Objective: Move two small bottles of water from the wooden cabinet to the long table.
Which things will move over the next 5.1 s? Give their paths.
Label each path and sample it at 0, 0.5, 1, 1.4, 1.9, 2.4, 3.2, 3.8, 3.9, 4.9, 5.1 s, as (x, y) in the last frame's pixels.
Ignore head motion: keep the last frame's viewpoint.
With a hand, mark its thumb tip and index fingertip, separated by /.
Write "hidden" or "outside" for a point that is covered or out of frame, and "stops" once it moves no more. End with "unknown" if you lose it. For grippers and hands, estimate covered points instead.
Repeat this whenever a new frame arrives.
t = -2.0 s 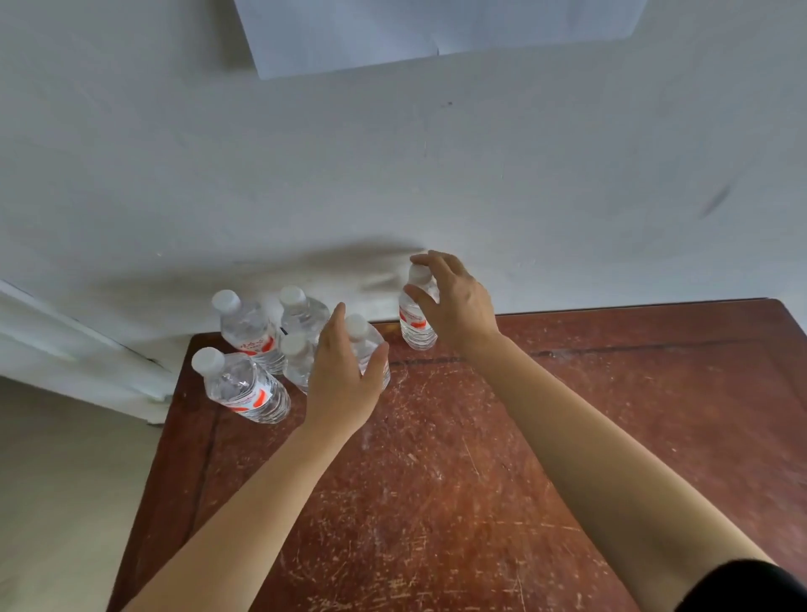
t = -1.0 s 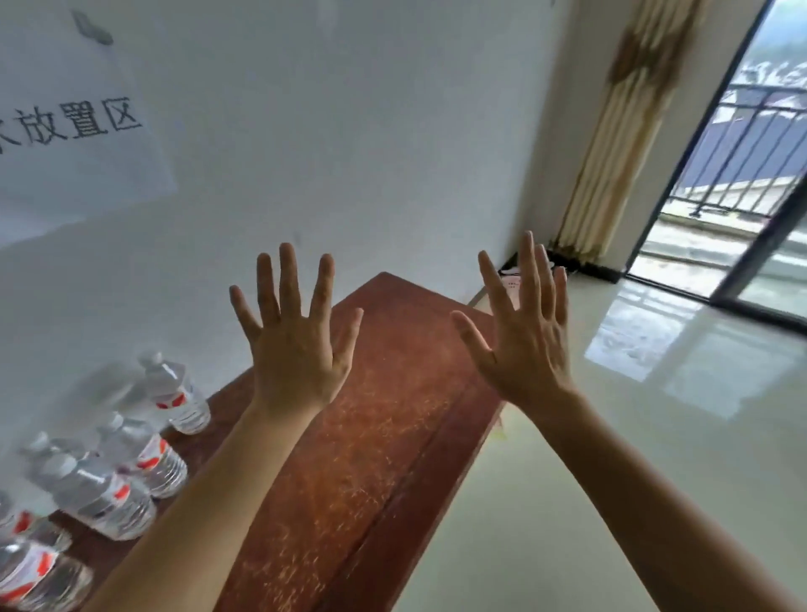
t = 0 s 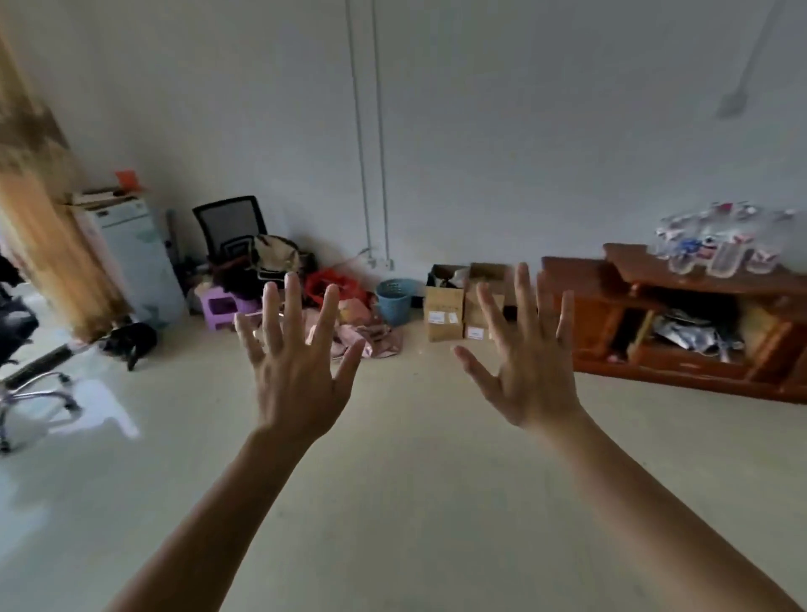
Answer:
small red-label water bottle: hidden (661, 236) (661, 236) (661, 236) (661, 236) (661, 236) (661, 236) (659, 236) (656, 236) (640, 157) (635, 169)
small red-label water bottle: hidden (672, 241) (672, 241) (672, 241) (672, 241) (672, 241) (672, 241) (673, 240) (673, 240) (689, 152) (669, 164)
left hand: (356, 342)/(327, 292) (550, 262)/(545, 231) (638, 207)/(630, 184) (637, 200)/(630, 184) (672, 183)/(667, 173) (681, 176)/(675, 165) (667, 211)/(660, 201) (665, 230)/(662, 222) (663, 230)/(656, 223) (655, 148)/(640, 139) (648, 161)/(639, 144)
right hand: (460, 344)/(488, 280) (618, 277)/(662, 244) (688, 220)/(723, 194) (677, 209)/(703, 188) (704, 192)/(730, 176) (723, 173)/(744, 161) (688, 211)/(691, 202) (675, 232)/(678, 227) (676, 231)/(678, 227) (693, 143)/(700, 134) (674, 153)/(673, 144)

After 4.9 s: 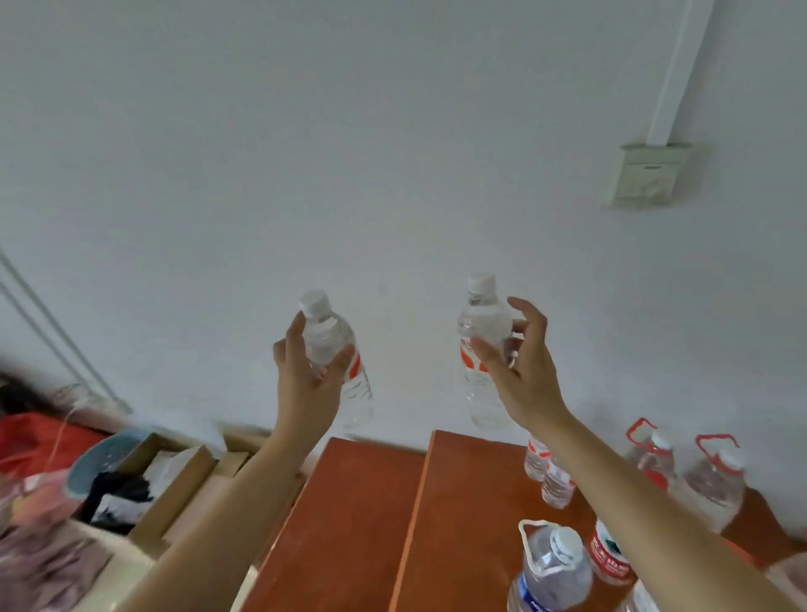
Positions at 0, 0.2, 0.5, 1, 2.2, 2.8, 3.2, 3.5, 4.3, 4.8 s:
small red-label water bottle: (335, 357) (242, 458) outside hidden hidden hidden hidden hidden hidden hidden
small red-label water bottle: (485, 350) (405, 406) (104, 560) hidden hidden hidden hidden hidden hidden hidden
left hand: (349, 350)/(310, 313) (265, 444)/(204, 389) outside unknown
right hand: (476, 339)/(506, 302) (391, 394)/(392, 353) outside/(34, 546) unknown

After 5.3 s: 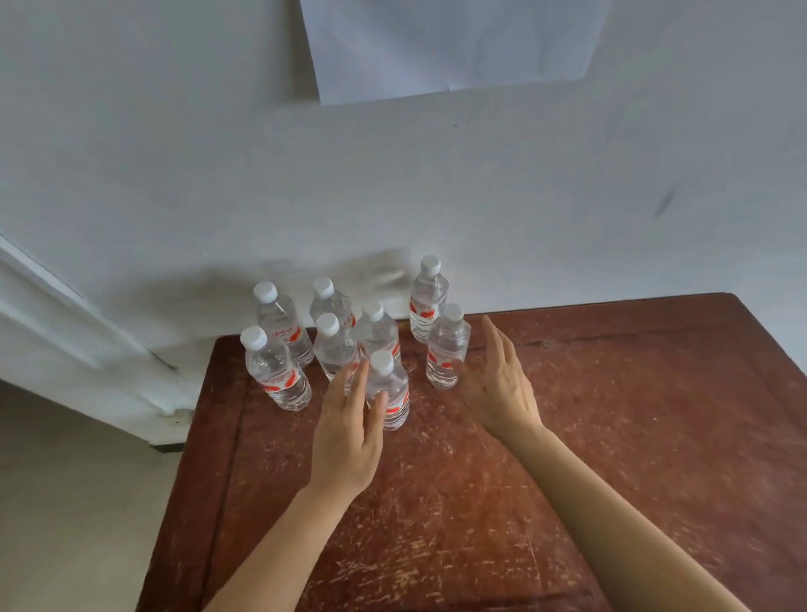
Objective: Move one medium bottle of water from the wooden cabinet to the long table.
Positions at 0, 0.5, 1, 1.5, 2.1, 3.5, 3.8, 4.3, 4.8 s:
left hand: (383, 391)/(366, 349) (436, 445)/(419, 377) unknown
right hand: (456, 357)/(488, 315) (572, 489)/(628, 439) unknown

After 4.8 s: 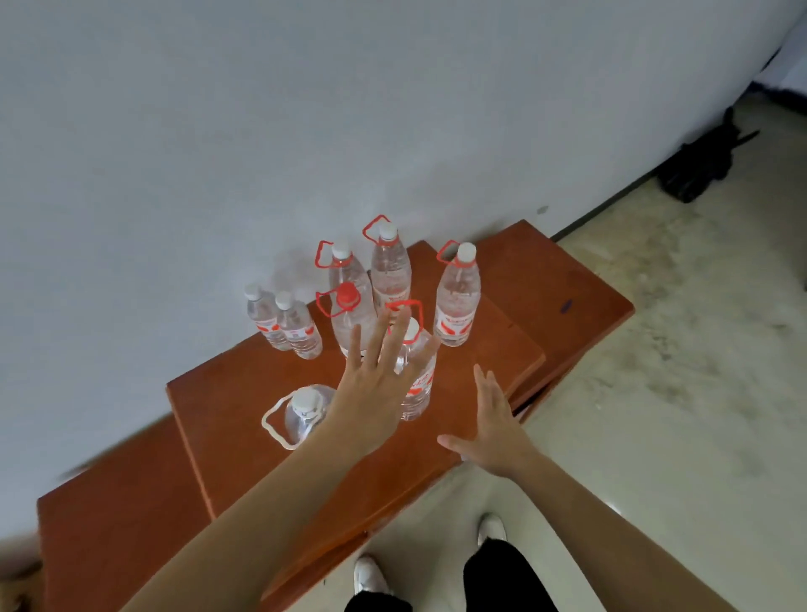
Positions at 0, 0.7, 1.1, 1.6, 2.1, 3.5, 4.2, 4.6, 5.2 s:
red-label water bottle with white cap and red handle: (415, 372) (399, 367) (420, 374) (469, 413) (462, 402) hidden hidden hidden hidden
left hand: (396, 396)/(429, 330) (401, 367)/(413, 326) (439, 378)/(415, 331) (462, 448)/(414, 426) (470, 427)/(434, 376) unknown
right hand: (438, 437)/(479, 362) (394, 391)/(409, 350) (446, 390)/(440, 358) (494, 415)/(469, 380) (486, 409)/(450, 352) unknown

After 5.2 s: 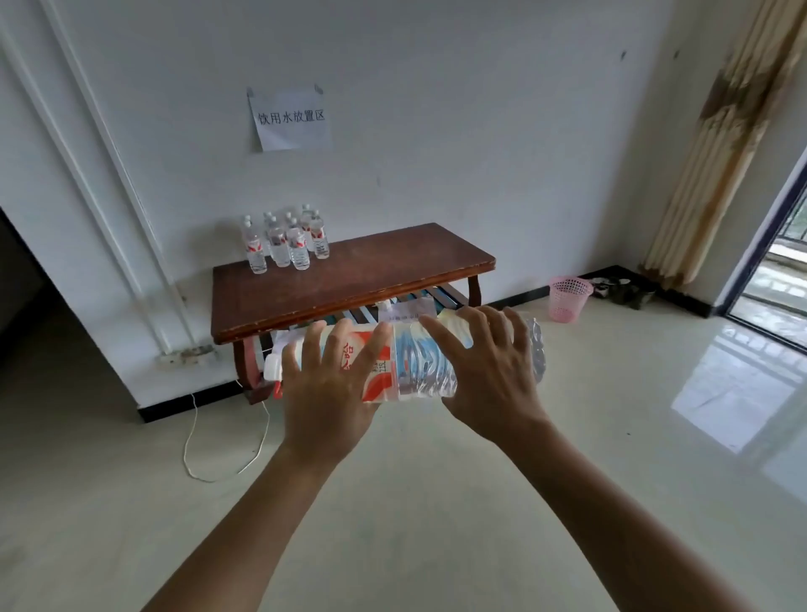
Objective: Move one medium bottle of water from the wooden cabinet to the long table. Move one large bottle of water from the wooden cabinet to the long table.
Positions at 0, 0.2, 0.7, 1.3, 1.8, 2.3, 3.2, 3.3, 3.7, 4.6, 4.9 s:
red-label water bottle with white cap and red handle: (407, 360) (435, 270) (378, 192) (353, 180) (357, 206) (350, 226) (334, 185) (334, 185) (338, 170) (328, 214) hidden
left hand: (382, 405)/(374, 325) (400, 326)/(399, 270) (362, 243)/(358, 203) (353, 221)/(348, 198) (350, 244)/(332, 235) (336, 243)/(339, 263) (339, 204)/(324, 203) (340, 204)/(326, 202) (347, 205)/(331, 197) (222, 252)/(193, 258) (114, 309)/(52, 330)
right hand: (438, 393)/(434, 317) (446, 324)/(443, 263) (399, 247)/(386, 202) (374, 227)/(368, 199) (366, 248)/(363, 235) (364, 263)/(359, 244) (338, 238)/(347, 232) (342, 239)/(346, 233) (349, 246)/(350, 238) (244, 244)/(233, 241) (125, 286)/(83, 271)

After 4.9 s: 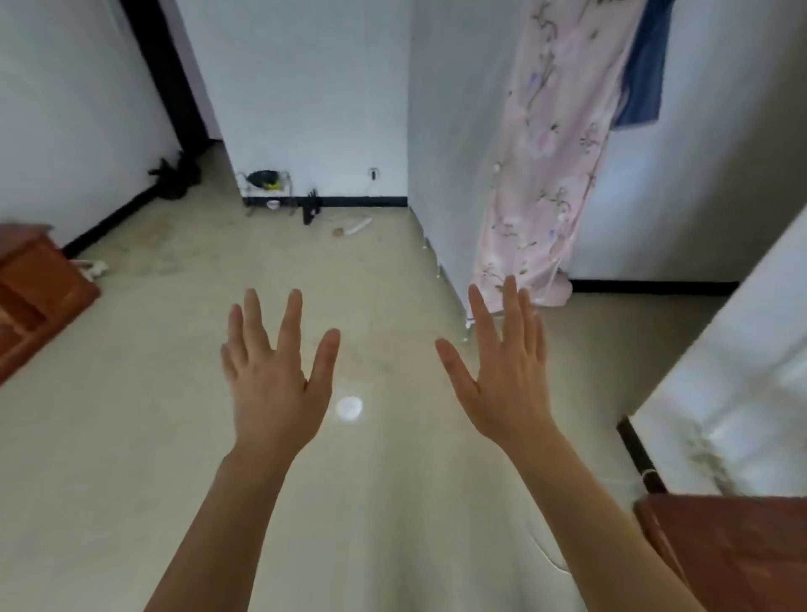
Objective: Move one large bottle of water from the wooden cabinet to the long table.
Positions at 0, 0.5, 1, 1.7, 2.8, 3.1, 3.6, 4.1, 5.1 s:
left hand: (332, 338)/(295, 296) (39, 280)/outside outside outside outside outside outside outside outside
right hand: (446, 343)/(476, 291) (167, 254)/(176, 209) (2, 184)/outside outside outside outside outside outside outside

